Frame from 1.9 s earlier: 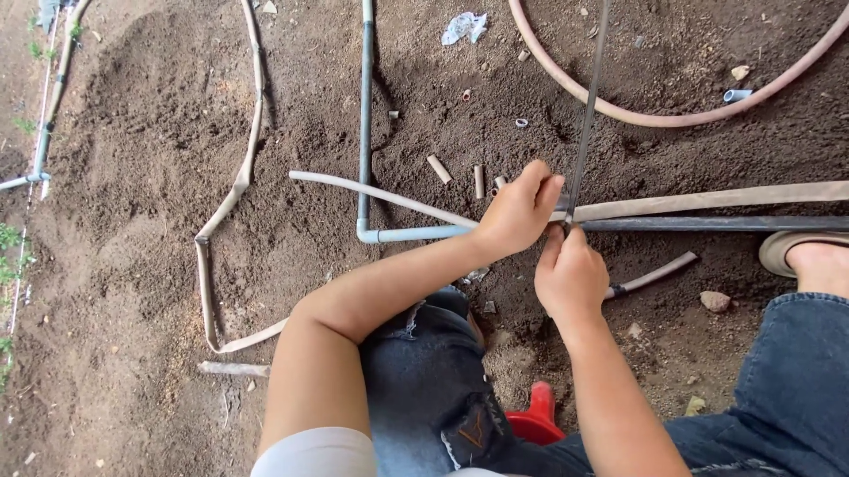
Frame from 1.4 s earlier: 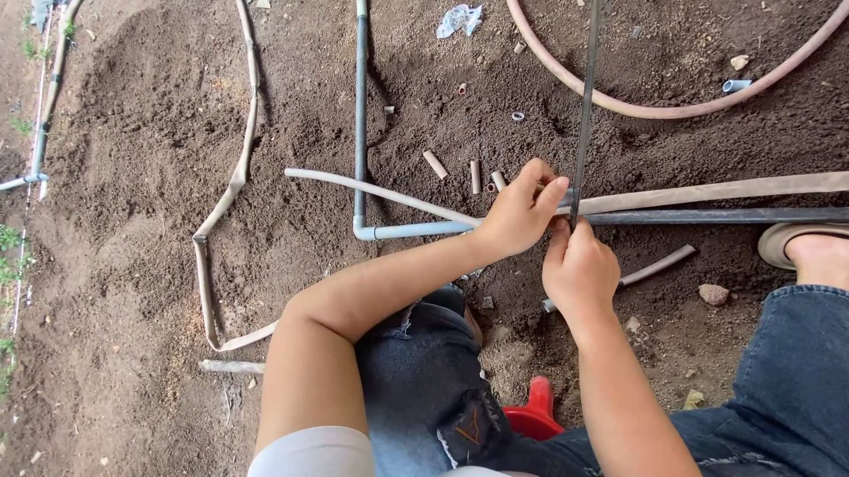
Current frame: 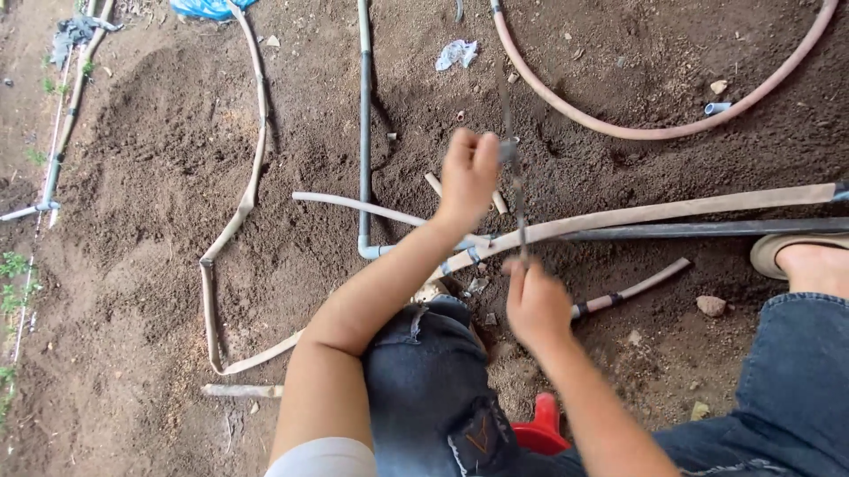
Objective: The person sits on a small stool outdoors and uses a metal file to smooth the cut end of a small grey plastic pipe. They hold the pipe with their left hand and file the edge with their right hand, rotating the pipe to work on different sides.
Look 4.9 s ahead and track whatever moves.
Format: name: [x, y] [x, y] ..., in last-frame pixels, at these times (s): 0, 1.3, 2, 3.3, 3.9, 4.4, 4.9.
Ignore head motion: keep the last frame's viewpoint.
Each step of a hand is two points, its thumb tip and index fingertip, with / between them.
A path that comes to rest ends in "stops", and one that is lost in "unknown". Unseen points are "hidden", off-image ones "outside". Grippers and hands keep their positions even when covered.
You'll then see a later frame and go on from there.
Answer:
short grey plastic pipe: [505, 151] [529, 183] [549, 206] [490, 152] [526, 177] [543, 191] [545, 194]
flat metal saw blade (file): [512, 159] [550, 177] [569, 147] [540, 236] [544, 162] [569, 74] [581, 86]
left hand: [498, 144]/[498, 155] [515, 166]/[518, 180] [544, 189]/[538, 200] [477, 138]/[472, 152] [515, 155]/[516, 173] [535, 160]/[530, 174] [539, 169]/[529, 185]
right hand: [518, 261]/[509, 272] [540, 287]/[525, 288] [538, 256]/[533, 269] [530, 319]/[519, 316] [535, 270]/[519, 271] [534, 213]/[527, 231] [536, 219]/[529, 230]

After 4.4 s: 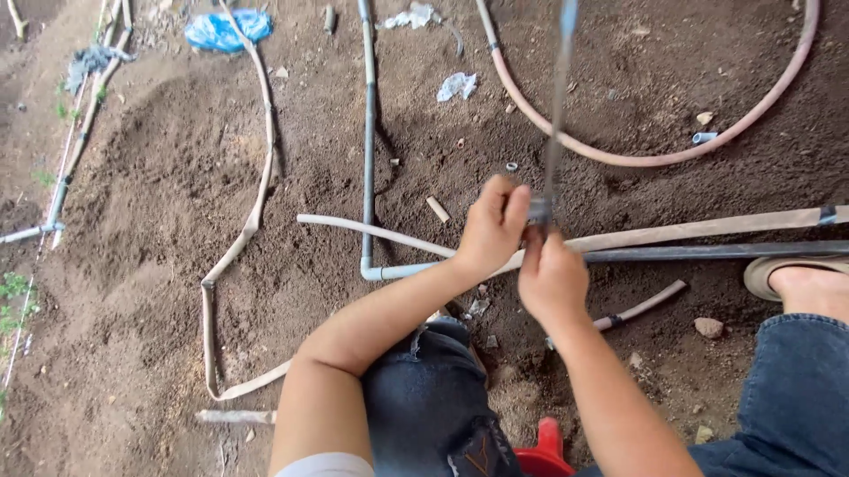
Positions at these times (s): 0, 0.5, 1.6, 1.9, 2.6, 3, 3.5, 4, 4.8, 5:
short grey plastic pipe: [536, 211] [537, 213] [513, 183] [548, 218] [543, 234] [559, 237] [554, 245] [530, 200] [550, 220] [549, 219]
flat metal saw blade (file): [558, 103] [569, 114] [522, 186] [587, 125] [589, 151] [579, 151] [593, 165] [541, 191] [575, 155] [578, 156]
left hand: [528, 181]/[523, 194] [532, 190]/[522, 205] [507, 170]/[511, 185] [538, 194]/[533, 209] [540, 207]/[532, 223] [560, 228]/[542, 232] [555, 225]/[544, 236] [530, 192]/[523, 203] [543, 201]/[537, 216] [542, 197]/[539, 212]
right hand: [527, 231]/[520, 248] [529, 237]/[522, 248] [514, 274]/[503, 282] [538, 237]/[531, 251] [540, 255]/[528, 266] [555, 255]/[543, 270] [549, 264]/[541, 278] [530, 275]/[519, 282] [548, 255]/[541, 266] [537, 258]/[534, 271]

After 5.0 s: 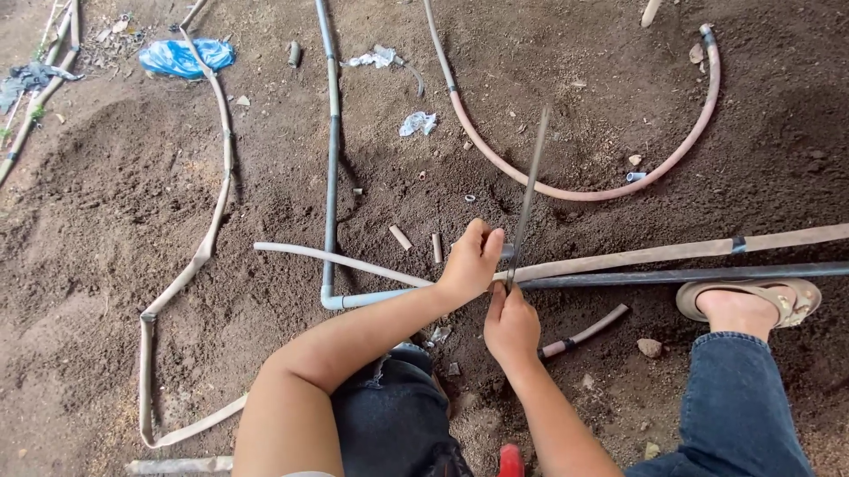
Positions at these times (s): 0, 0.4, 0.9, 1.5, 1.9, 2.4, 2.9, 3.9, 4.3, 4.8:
short grey plastic pipe: [505, 250] [500, 241] [454, 199] [498, 237] [500, 238] [496, 241] [497, 246] [499, 254] [500, 255] [503, 261]
flat metal saw blade (file): [528, 195] [513, 191] [523, 288] [564, 254] [563, 259] [560, 262] [559, 263] [560, 263] [565, 263] [573, 257]
left hand: [499, 231]/[497, 244] [493, 228]/[487, 235] [441, 182]/[442, 195] [490, 228]/[502, 226] [494, 233]/[513, 227] [493, 232]/[515, 230] [493, 234]/[517, 228] [511, 267]/[518, 245] [515, 271]/[516, 251] [506, 277]/[517, 258]
right hand: [496, 287]/[494, 300] [495, 289]/[490, 287] [510, 359]/[502, 354] [524, 346]/[512, 338] [523, 349]/[511, 342] [523, 352]/[510, 346] stops

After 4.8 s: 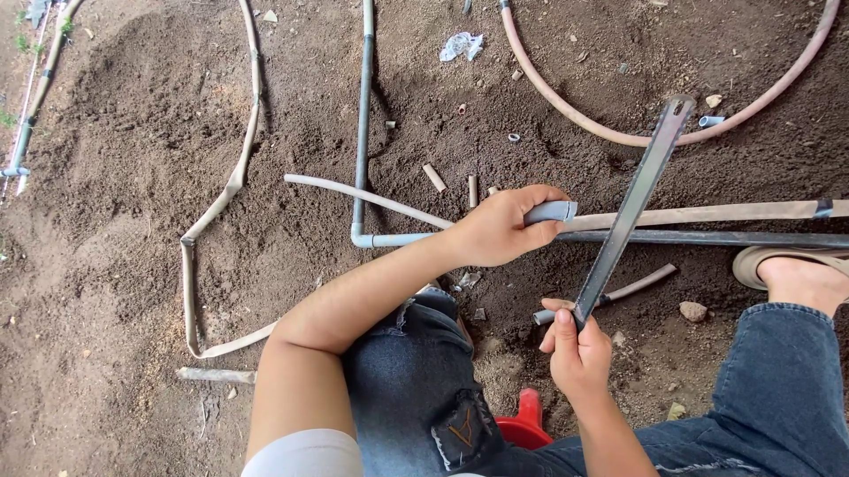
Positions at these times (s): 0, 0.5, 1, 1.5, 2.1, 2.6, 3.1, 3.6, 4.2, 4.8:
flat metal saw blade (file): [631, 211] [633, 208] [634, 207] [627, 206] [628, 206] [610, 198] [610, 201] [610, 199] [592, 196] [593, 128]
left hand: [551, 231]/[566, 210] [568, 231]/[564, 216] [552, 231]/[562, 206] [566, 231]/[561, 215] [550, 231]/[563, 207] [565, 238]/[566, 214] [556, 238]/[563, 216] [555, 236]/[565, 217] [562, 237]/[564, 206] [562, 226]/[547, 212]
right hand: [562, 315]/[547, 306] [562, 315]/[546, 306] [561, 315]/[545, 306] [560, 315]/[544, 306] [560, 316]/[543, 308] [554, 314]/[537, 306] [554, 315]/[537, 306] [554, 315]/[537, 307] [562, 308]/[542, 305] [557, 249]/[554, 266]

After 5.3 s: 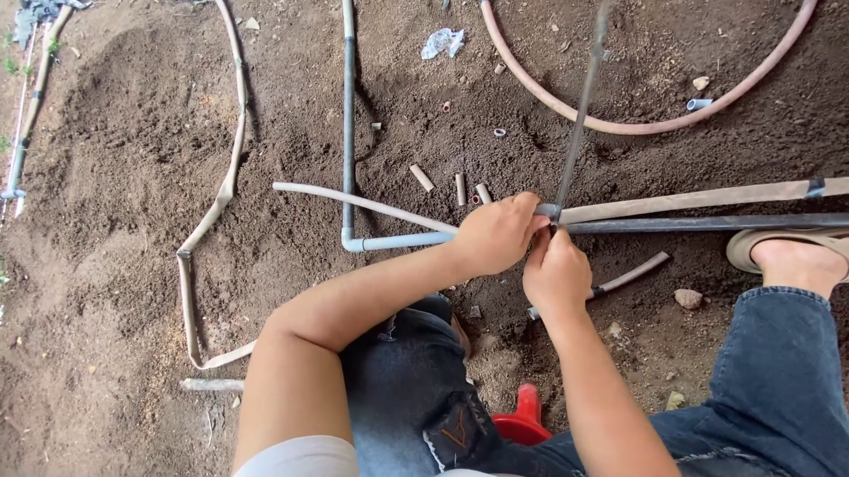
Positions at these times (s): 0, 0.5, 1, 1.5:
short grey plastic pipe: [544, 211] [523, 209] [501, 198] [476, 187]
flat metal saw blade (file): [581, 113] [557, 128] [512, 153] [476, 169]
left hand: [543, 218]/[530, 206] [525, 213]/[511, 210] [502, 196]/[486, 202] [474, 194]/[463, 198]
right hand: [542, 230]/[542, 248] [520, 230]/[518, 247] [499, 233]/[491, 247] [481, 263]/[478, 278]

